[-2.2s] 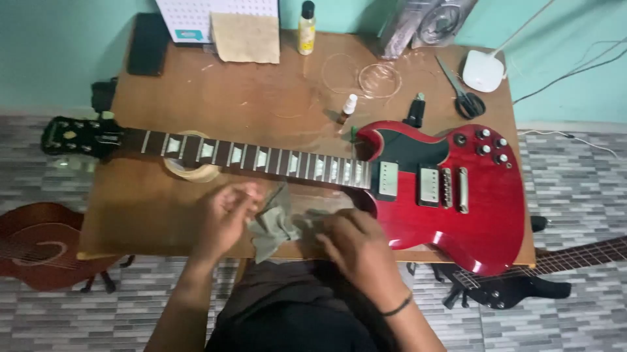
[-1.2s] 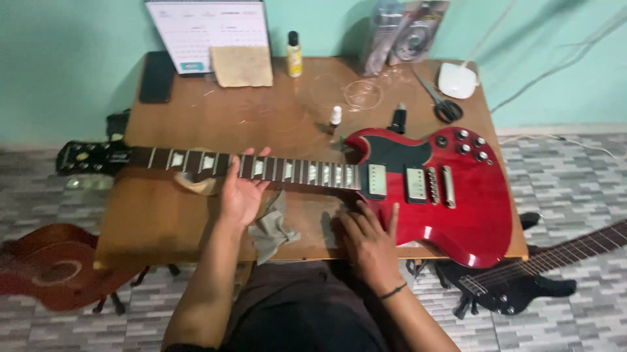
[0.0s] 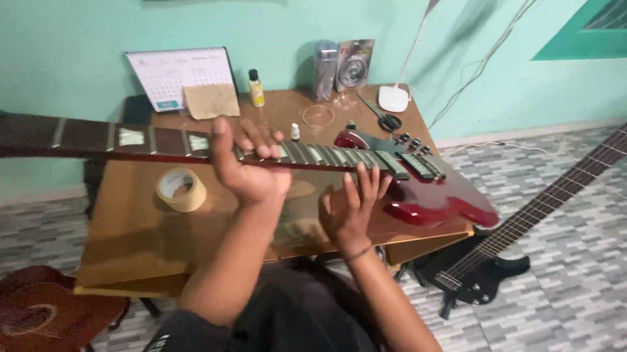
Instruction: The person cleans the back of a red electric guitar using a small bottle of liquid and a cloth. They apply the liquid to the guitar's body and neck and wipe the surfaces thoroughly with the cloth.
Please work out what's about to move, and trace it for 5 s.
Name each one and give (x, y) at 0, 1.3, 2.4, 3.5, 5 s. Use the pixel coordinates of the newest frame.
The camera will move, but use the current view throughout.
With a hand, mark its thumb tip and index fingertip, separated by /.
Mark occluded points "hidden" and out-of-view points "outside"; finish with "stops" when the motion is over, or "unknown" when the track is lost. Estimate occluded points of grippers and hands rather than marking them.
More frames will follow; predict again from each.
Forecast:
red electric guitar: (392, 171) (385, 179) (342, 166) (336, 165) (344, 175)
roll of masking tape: (181, 190) hidden hidden (177, 186) (167, 181)
left hand: (215, 128)/(245, 156) (25, 46)/(67, 67) (161, 145)/(174, 159) (196, 191)/(156, 180) (185, 172)/(136, 164)
right hand: (330, 185)/(346, 173) (329, 164)/(282, 100) (302, 186)/(277, 162) (298, 189)/(276, 167) (306, 159)/(306, 153)

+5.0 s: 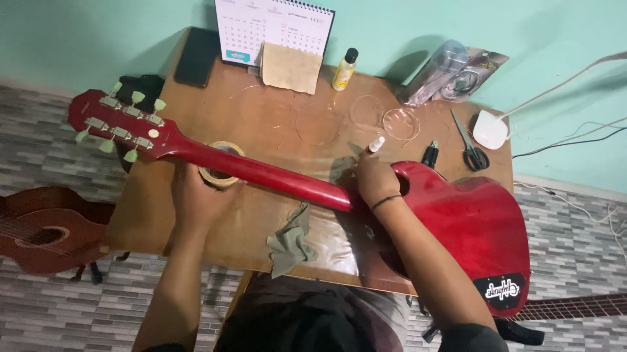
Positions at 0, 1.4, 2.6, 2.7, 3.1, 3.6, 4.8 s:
small brown spray bottle with white top: (373, 148) (373, 148) (420, 229) (447, 246) (459, 287) (464, 283) (547, 299)
left hand: (251, 174)/(195, 141) (301, 153)/(287, 152) (426, 258)/(408, 233) (436, 288)/(416, 256) (389, 208)/(384, 200) (380, 201)/(361, 202) (382, 202)/(361, 202)
right hand: (367, 173)/(369, 166) (392, 132)/(404, 125) (432, 236)/(423, 226) (456, 258)/(441, 241) (485, 280)/(454, 297) (491, 281)/(462, 293) (584, 299)/(545, 301)

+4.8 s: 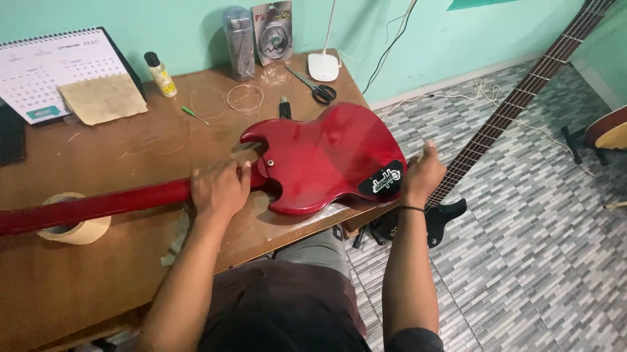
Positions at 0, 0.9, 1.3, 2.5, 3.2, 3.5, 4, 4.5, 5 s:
small brown spray bottle with white top: (415, 164) (398, 210) (400, 223) (235, 217) (155, 236) (123, 247) (78, 258) (15, 266) outside
left hand: (247, 165)/(236, 176) (191, 208)/(187, 205) (189, 211)/(176, 195) (91, 250)/(82, 246) (106, 250)/(95, 243) (99, 250)/(91, 244) (25, 277)/(43, 277) outside/(19, 295) outside/(14, 296)
right hand: (430, 147)/(408, 165) (407, 195)/(387, 216) (412, 209)/(389, 223) (245, 195)/(237, 217) (166, 206)/(159, 233) (135, 214)/(129, 243) (87, 224)/(85, 255) (21, 229)/(25, 261) outside

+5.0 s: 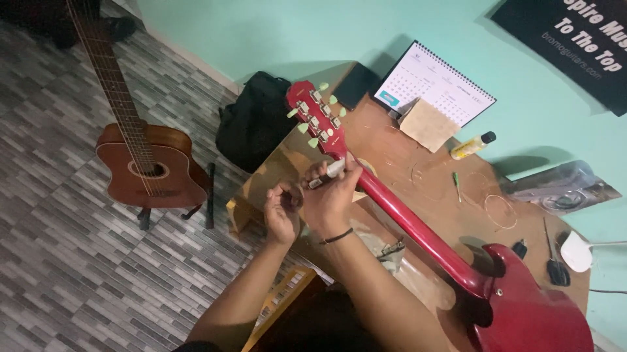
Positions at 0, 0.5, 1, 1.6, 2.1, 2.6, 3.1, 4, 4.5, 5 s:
small brown spray bottle with white top: (327, 174) (315, 148) (333, 182) (504, 231) (469, 223) (468, 229) stops
small grey wiping cloth: (388, 254) (388, 254) (388, 254) (388, 254) (401, 284) (414, 282) (449, 291) outside outside outside
left hand: (269, 190)/(296, 197) (263, 191)/(294, 199) (262, 193)/(294, 200) (393, 225)/(384, 229) (419, 278)/(416, 271) (431, 285)/(431, 276) (458, 299)/(464, 281) outside outside (487, 306)/(509, 291)
right hand: (350, 152)/(327, 169) (342, 122)/(313, 143) (356, 165)/(329, 184) (481, 236)/(489, 223) (457, 234)/(463, 211) (456, 304)/(461, 280) (464, 300)/(469, 287) outside outside outside/(514, 342)

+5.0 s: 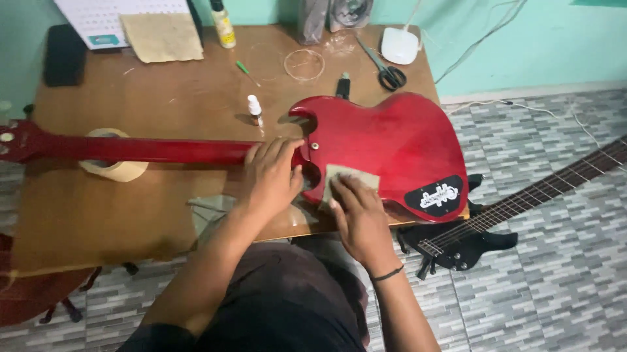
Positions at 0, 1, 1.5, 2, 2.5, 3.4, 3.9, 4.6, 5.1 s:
red electric guitar: (323, 154) (319, 154) (319, 152) (318, 152) (318, 155) (322, 157) (322, 157) (320, 146) (323, 139)
small grey wiping cloth: (351, 186) (323, 163) (320, 171) (321, 133) (348, 200) (351, 217) (374, 170) (347, 133) (320, 95)
left hand: (298, 170)/(301, 143) (300, 166)/(297, 139) (294, 168)/(286, 120) (296, 169)/(284, 123) (323, 188)/(325, 172) (345, 198)/(348, 184) (311, 170)/(313, 135) (303, 166)/(299, 138) (306, 162)/(301, 137)
right hand: (330, 202)/(331, 183) (289, 207)/(303, 156) (275, 214)/(302, 168) (292, 151)/(298, 129) (342, 227)/(341, 189) (375, 207)/(377, 196) (336, 185)/(362, 157) (327, 182)/(333, 134) (321, 120)/(313, 97)

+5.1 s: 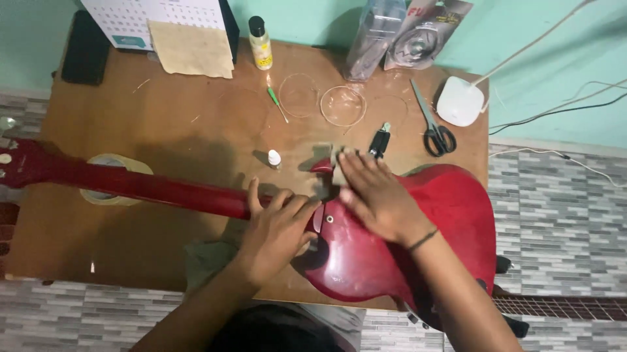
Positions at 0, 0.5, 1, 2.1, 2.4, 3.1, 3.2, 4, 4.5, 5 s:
red electric guitar: (338, 222) (337, 221) (337, 221) (338, 226) (340, 227) (352, 234) (349, 231) (349, 243) (343, 238) (348, 244)
small grey wiping cloth: (348, 166) (346, 160) (369, 200) (362, 179) (428, 203) (447, 211) (406, 237) (460, 284) (396, 241) (469, 291)
left hand: (314, 236)/(315, 205) (313, 235)/(314, 203) (311, 235)/(314, 204) (310, 236)/(314, 203) (314, 237)/(319, 202) (348, 316)/(359, 220) (345, 320)/(345, 212) (344, 269)/(337, 224) (313, 242)/(340, 222) (337, 251)/(347, 231)
right hand: (341, 197)/(340, 160) (346, 169)/(335, 157) (377, 213)/(367, 196) (325, 208)/(354, 162) (389, 225)/(413, 188) (407, 231)/(426, 193) (370, 281)/(377, 224) (411, 293)/(452, 264) (347, 262)/(381, 223) (424, 289)/(458, 264)

